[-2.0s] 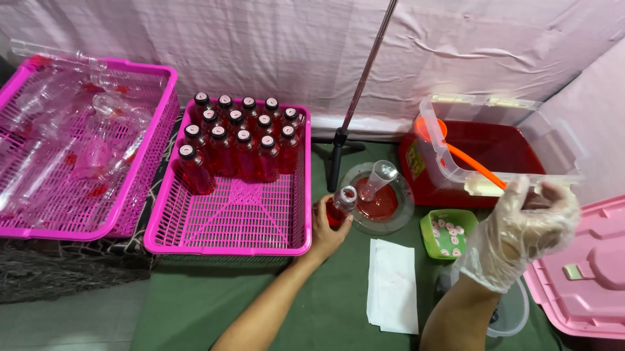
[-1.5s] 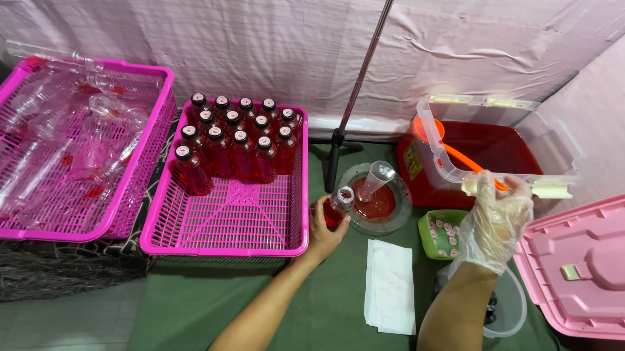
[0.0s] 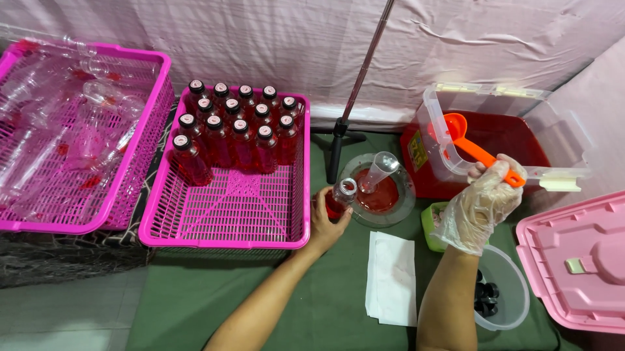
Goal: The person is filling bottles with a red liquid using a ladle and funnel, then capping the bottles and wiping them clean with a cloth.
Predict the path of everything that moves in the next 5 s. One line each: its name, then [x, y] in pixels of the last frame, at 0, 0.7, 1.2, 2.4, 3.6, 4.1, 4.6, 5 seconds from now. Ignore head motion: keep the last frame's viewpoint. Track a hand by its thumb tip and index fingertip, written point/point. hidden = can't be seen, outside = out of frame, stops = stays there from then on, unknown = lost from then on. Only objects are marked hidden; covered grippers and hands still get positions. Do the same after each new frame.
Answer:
orange plastic ladle: [479, 153] [505, 155] [514, 159] [484, 171] [469, 178] [466, 180] [466, 179] [457, 184]
right hand: [505, 164]/[497, 158] [551, 184]/[542, 174] [568, 192]/[558, 182] [531, 185]/[536, 180] [517, 187]/[507, 185] [515, 192]/[504, 184] [512, 196]/[503, 183] [501, 201]/[492, 187]

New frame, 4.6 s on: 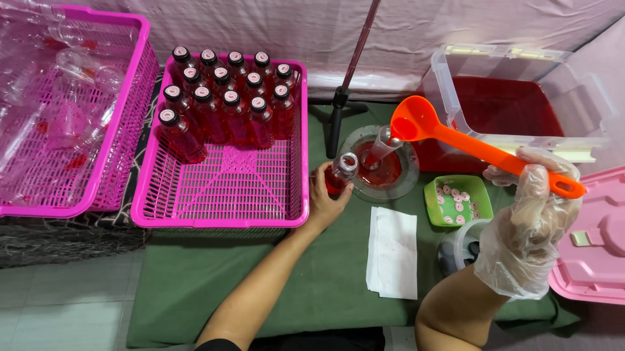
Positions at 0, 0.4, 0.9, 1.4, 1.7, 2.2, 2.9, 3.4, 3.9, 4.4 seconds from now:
orange plastic ladle: [481, 149] [472, 155] [484, 152] [541, 127] [541, 120] [497, 126] [526, 126] [531, 131] [496, 154] [477, 153]
right hand: [532, 167]/[522, 153] [520, 173]/[510, 158] [539, 176]/[527, 162] [621, 178]/[606, 162] [593, 153]/[591, 149] [528, 133]/[523, 128] [579, 147]/[565, 151] [596, 215]/[570, 168] [575, 169]/[560, 165] [538, 167]/[520, 160]

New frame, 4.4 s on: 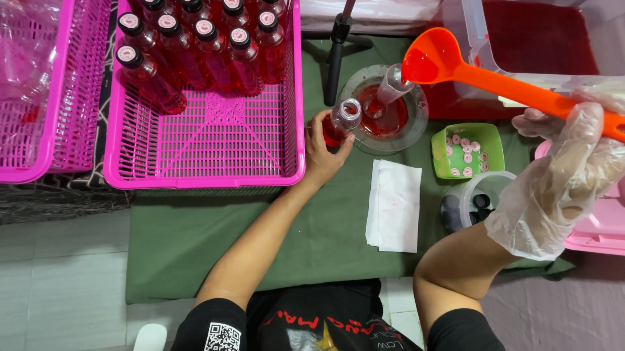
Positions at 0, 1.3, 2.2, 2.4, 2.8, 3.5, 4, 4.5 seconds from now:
orange plastic ladle: [513, 89] [591, 48] [516, 50] [513, 49] stops
right hand: [596, 105]/[569, 96] outside [560, 68]/[541, 73] [555, 70]/[544, 74] [569, 67]/[567, 77] [394, 87]/[447, 52] [372, 96]/[407, 75] [372, 92]/[396, 80]

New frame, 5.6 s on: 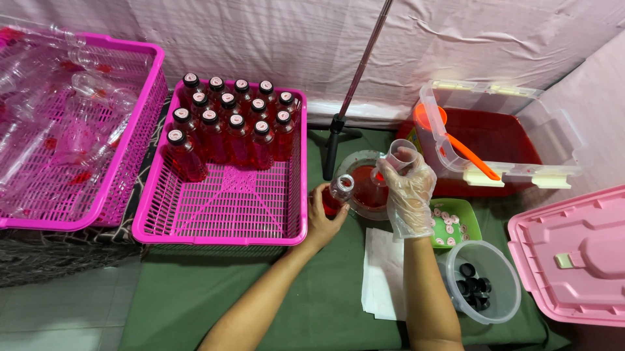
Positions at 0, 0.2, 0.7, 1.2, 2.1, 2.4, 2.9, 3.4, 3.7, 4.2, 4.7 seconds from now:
right hand: [376, 159]/[396, 150] [374, 160]/[395, 150] [374, 160]/[394, 151] [373, 161]/[394, 153] [373, 160]/[393, 152] [373, 160]/[393, 152] [372, 161]/[393, 152] [372, 160]/[393, 152] [372, 160]/[393, 151] [373, 161]/[394, 153] [364, 162]/[379, 154]

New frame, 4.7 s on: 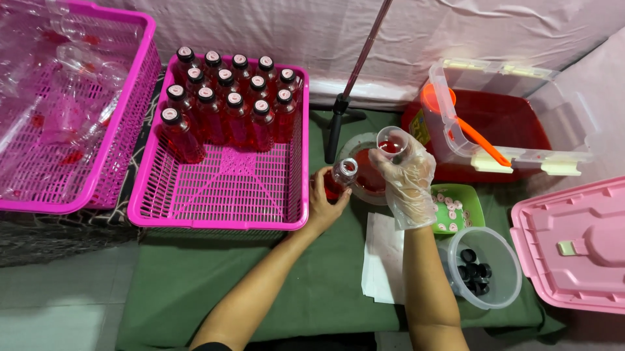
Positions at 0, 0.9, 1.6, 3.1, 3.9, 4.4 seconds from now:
clear plastic measuring cylinder: [391, 149] [376, 156] [380, 146] stops
right hand: [369, 143]/[384, 135] [371, 149]/[371, 133] stops

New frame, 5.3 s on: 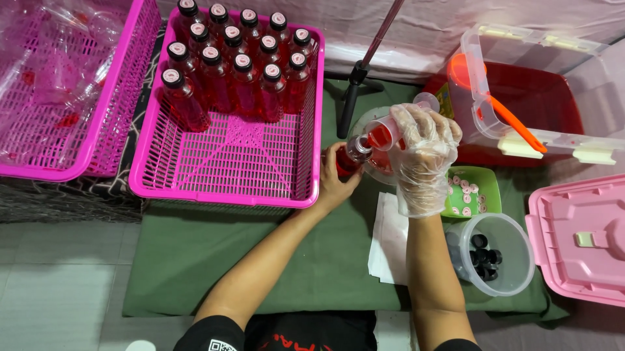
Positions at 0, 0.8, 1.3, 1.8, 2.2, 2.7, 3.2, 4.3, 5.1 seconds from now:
clear plastic measuring cylinder: [402, 119] [403, 118] [404, 117] [408, 116] [409, 116] [409, 121] [414, 127] [398, 135] [394, 135]
right hand: [394, 122]/[392, 109] [399, 124]/[392, 111] [398, 122]/[389, 111] [396, 120]/[389, 111] [400, 125]/[388, 111] [399, 124]/[394, 110] [392, 121]/[417, 118] [370, 139]/[396, 128] [367, 143]/[383, 133]

